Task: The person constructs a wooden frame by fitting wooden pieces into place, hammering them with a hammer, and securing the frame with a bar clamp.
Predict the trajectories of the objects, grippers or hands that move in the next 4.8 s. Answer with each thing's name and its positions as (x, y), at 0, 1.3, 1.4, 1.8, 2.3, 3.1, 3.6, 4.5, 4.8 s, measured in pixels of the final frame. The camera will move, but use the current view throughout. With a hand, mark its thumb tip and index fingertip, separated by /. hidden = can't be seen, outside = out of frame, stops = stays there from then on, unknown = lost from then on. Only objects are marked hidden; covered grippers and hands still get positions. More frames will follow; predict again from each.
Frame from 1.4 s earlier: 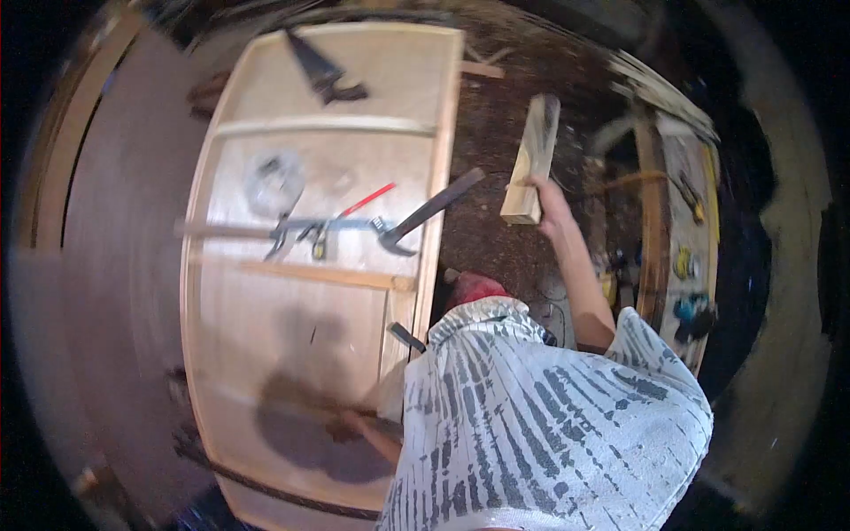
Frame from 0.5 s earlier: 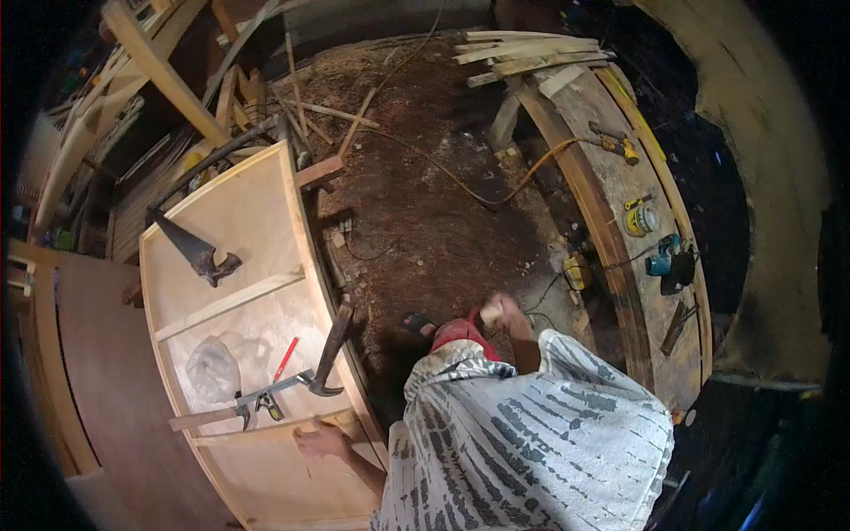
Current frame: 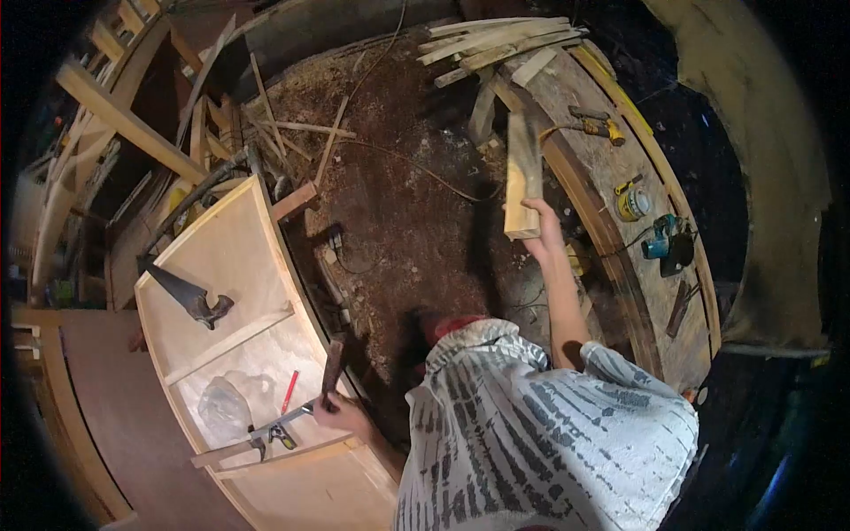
short pale wooden block with wavy grain: (523, 175) (537, 27) (533, 31) (468, 159) (428, 215) (238, 238) (242, 216) (181, 185) (174, 180)
left hand: (325, 396)/(316, 402) (442, 98)/(435, 98) (453, 81)/(443, 81) (438, 144)/(429, 136) (419, 209)/(404, 217) (245, 289)/(233, 299) (235, 277)/(209, 272) (167, 224)/(155, 213) (161, 216)/(150, 210)
right hand: (525, 202)/(515, 194) (553, 37)/(541, 39) (557, 45)/(539, 45) (544, 127)/(514, 158) (500, 197)/(466, 169) (269, 206)/(246, 204) (278, 183)/(266, 167) (213, 153)/(201, 141) (193, 153)/(185, 142)

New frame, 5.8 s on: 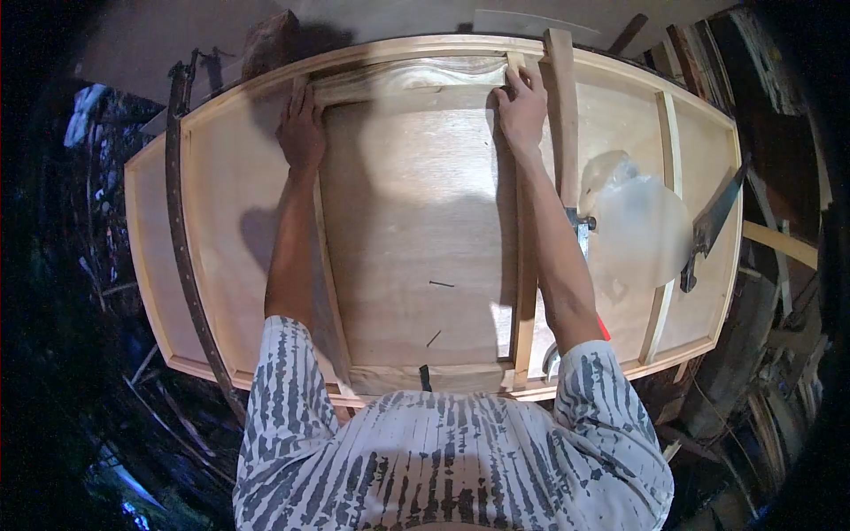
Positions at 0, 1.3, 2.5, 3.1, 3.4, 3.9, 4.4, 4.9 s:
left hand: (319, 105)/(309, 86) (314, 102)/(291, 84) (311, 108)/(309, 94) (322, 108)/(305, 86) (349, 108)/(330, 74) (364, 112)/(351, 72) (410, 99)/(399, 60) (326, 109)/(303, 77)
right hand: (499, 91)/(509, 70) (505, 89)/(530, 70) (508, 91)/(512, 76) (505, 89)/(518, 63) (504, 93)/(511, 72) (498, 94)/(509, 75) (505, 90)/(525, 65) (506, 92)/(511, 73)

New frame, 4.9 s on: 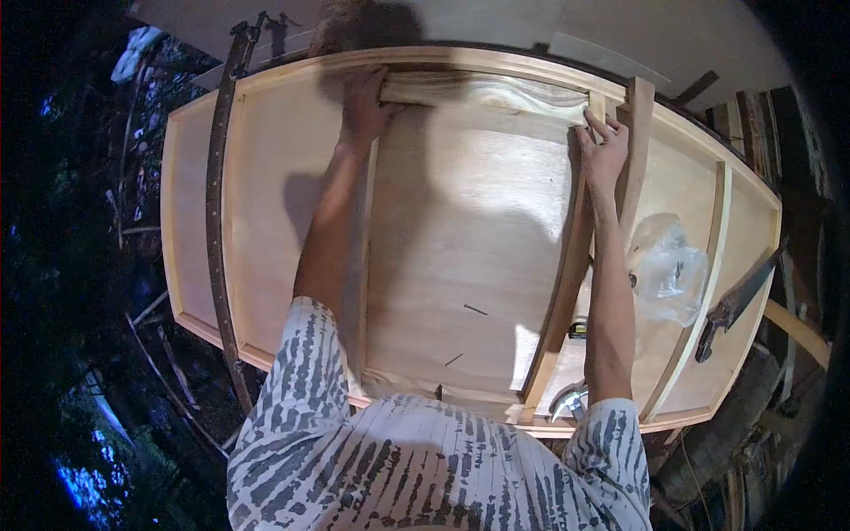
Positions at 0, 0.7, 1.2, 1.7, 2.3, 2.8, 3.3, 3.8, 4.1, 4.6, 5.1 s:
short pale wooden block with wavy grain: (485, 100) (485, 97) (485, 95) (488, 94) (483, 89) (479, 83) (479, 93) stops
claw hammer with long pale wooden handle: (636, 170) (636, 170) (636, 170) (636, 170) (636, 170) (636, 170) (636, 170) (627, 187) (673, 192) (678, 251) (656, 249)
small metal nail: (475, 309) (475, 309) (475, 309) (475, 309) (475, 309) (475, 309) (476, 311) (472, 330) (551, 223) (632, 114) (626, 113)
left hand: (401, 104)/(385, 66) (408, 97)/(396, 63) (412, 98)/(402, 59) (505, 112)/(509, 75) (588, 119)/(602, 104) (573, 123)/(590, 101) (474, 346)/(479, 335) (486, 347)/(484, 336) (595, 242)/(586, 226) (639, 120)/(640, 115) (630, 116)/(627, 114)
right hand: (580, 129)/(589, 112) (580, 126)/(590, 111) (585, 127)/(596, 111) (587, 125)/(608, 114) (607, 121)/(611, 112) (594, 114)/(599, 104) (669, 351)/(672, 339) (636, 235)/(634, 222) (687, 230)/(685, 216) (710, 237)/(708, 239) (701, 236)/(693, 220)

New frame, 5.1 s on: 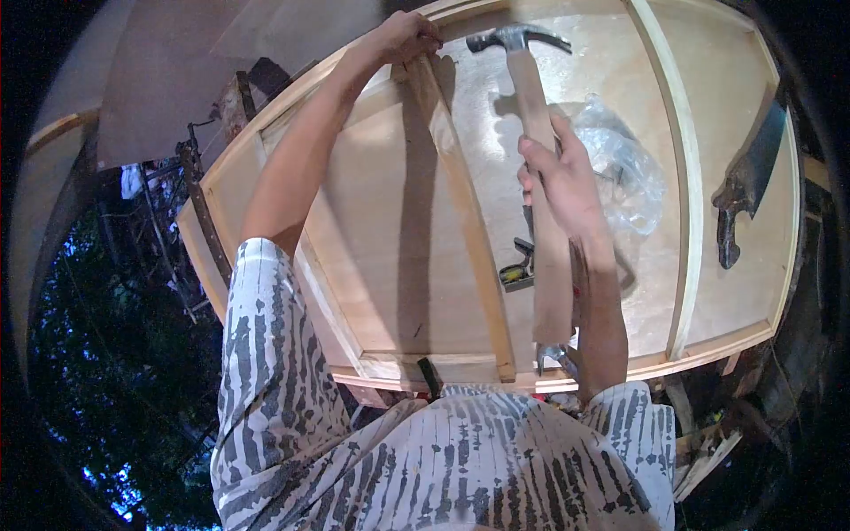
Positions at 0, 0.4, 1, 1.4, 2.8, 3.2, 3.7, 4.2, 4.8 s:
short pale wooden block with wavy grain: (356, 105) (356, 105) (356, 105) (315, 115) (327, 107) (331, 97) (293, 119) (293, 119) (312, 108)
claw hammer with long pale wooden handle: (542, 166) (534, 144) (528, 155) (517, 149) (555, 137) (539, 136) (538, 160) (533, 150) (507, 150)
small metal nail: (440, 40) (448, 38) (443, 42) (434, 47) (434, 47) (434, 47) (396, 71) (420, 47) (411, 41)
left hand: (436, 43)/(437, 41) (438, 43)/(439, 44) (433, 48)/(434, 48) (398, 81)/(375, 53) (397, 82)/(376, 54) (414, 72)/(395, 43) (396, 91)/(400, 64) (417, 66)/(424, 58) (397, 84)/(370, 53)
right hand: (524, 142)/(526, 119) (522, 103)/(521, 112) (512, 114)/(509, 122) (512, 106)/(511, 115) (530, 102)/(529, 111) (518, 94)/(519, 100) (506, 130)/(506, 136) (505, 111)/(507, 121) (495, 112)/(497, 120)

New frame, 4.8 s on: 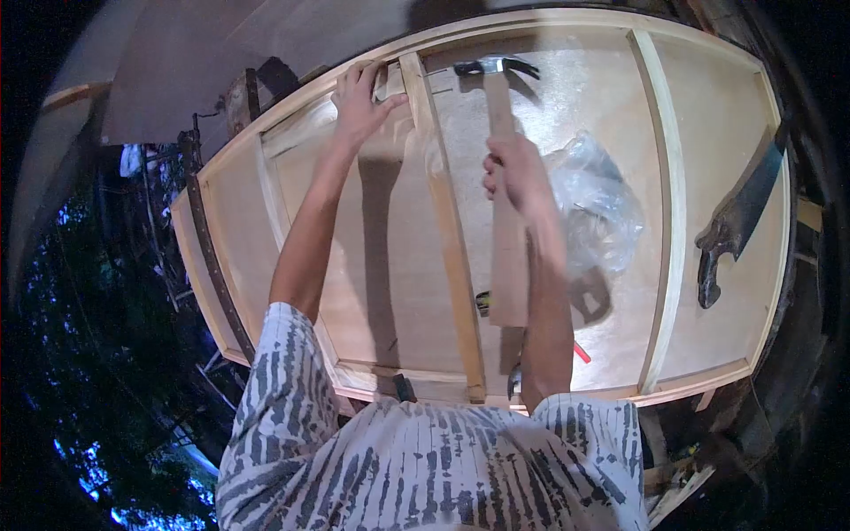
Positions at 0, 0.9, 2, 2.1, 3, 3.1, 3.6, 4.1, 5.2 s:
short pale wooden block with wavy grain: (321, 115) (320, 116) (316, 97) (318, 105) (321, 106) (329, 101) (341, 98) (333, 103) (315, 116)
claw hammer with long pale wooden handle: (506, 175) (531, 177) (491, 166) (532, 173) (581, 169) (613, 170) (540, 170) (483, 175) (531, 196)
left hand: (408, 97)/(386, 61) (403, 85)/(380, 64) (400, 67)/(380, 49) (400, 69)/(379, 51) (401, 76)/(382, 58) (407, 77)/(387, 59) (421, 68)/(401, 49) (417, 76)/(397, 58) (399, 102)/(374, 61)
right hand: (501, 141)/(501, 149) (523, 145)/(522, 150) (498, 129)/(498, 136) (526, 130)/(524, 140) (577, 135)/(560, 144) (593, 131)/(575, 142) (560, 135)/(548, 146) (494, 150)/(494, 157) (522, 156)/(522, 164)

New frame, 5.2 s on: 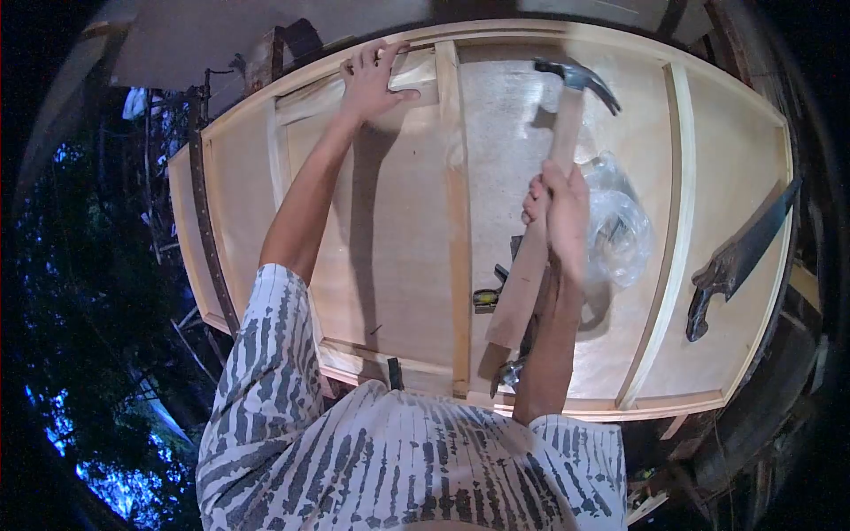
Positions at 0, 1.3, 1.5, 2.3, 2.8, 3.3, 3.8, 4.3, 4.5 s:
short pale wooden block with wavy grain: (339, 92) (354, 93) (355, 93) (366, 91) stops
claw hammer with long pale wooden handle: (547, 199) (484, 187) (462, 134) (487, 203) (493, 299) (493, 305) (465, 333) (452, 332) (442, 362)
left hand: (425, 90)/(406, 46) (404, 98)/(388, 51) (404, 104)/(391, 59) (412, 99)/(396, 57) (423, 86)/(385, 52) (284, 156)/(260, 139) (259, 145)/(244, 145) (260, 154)/(241, 151) (265, 160)/(247, 146)
right hand: (544, 161)/(542, 168) (465, 157)/(472, 163) (454, 166)/(471, 159) (472, 197)/(482, 194) (488, 288)/(492, 292) (485, 294)/(488, 298) (454, 317)/(461, 319) (444, 311)/(449, 318) (434, 345)/(442, 349)

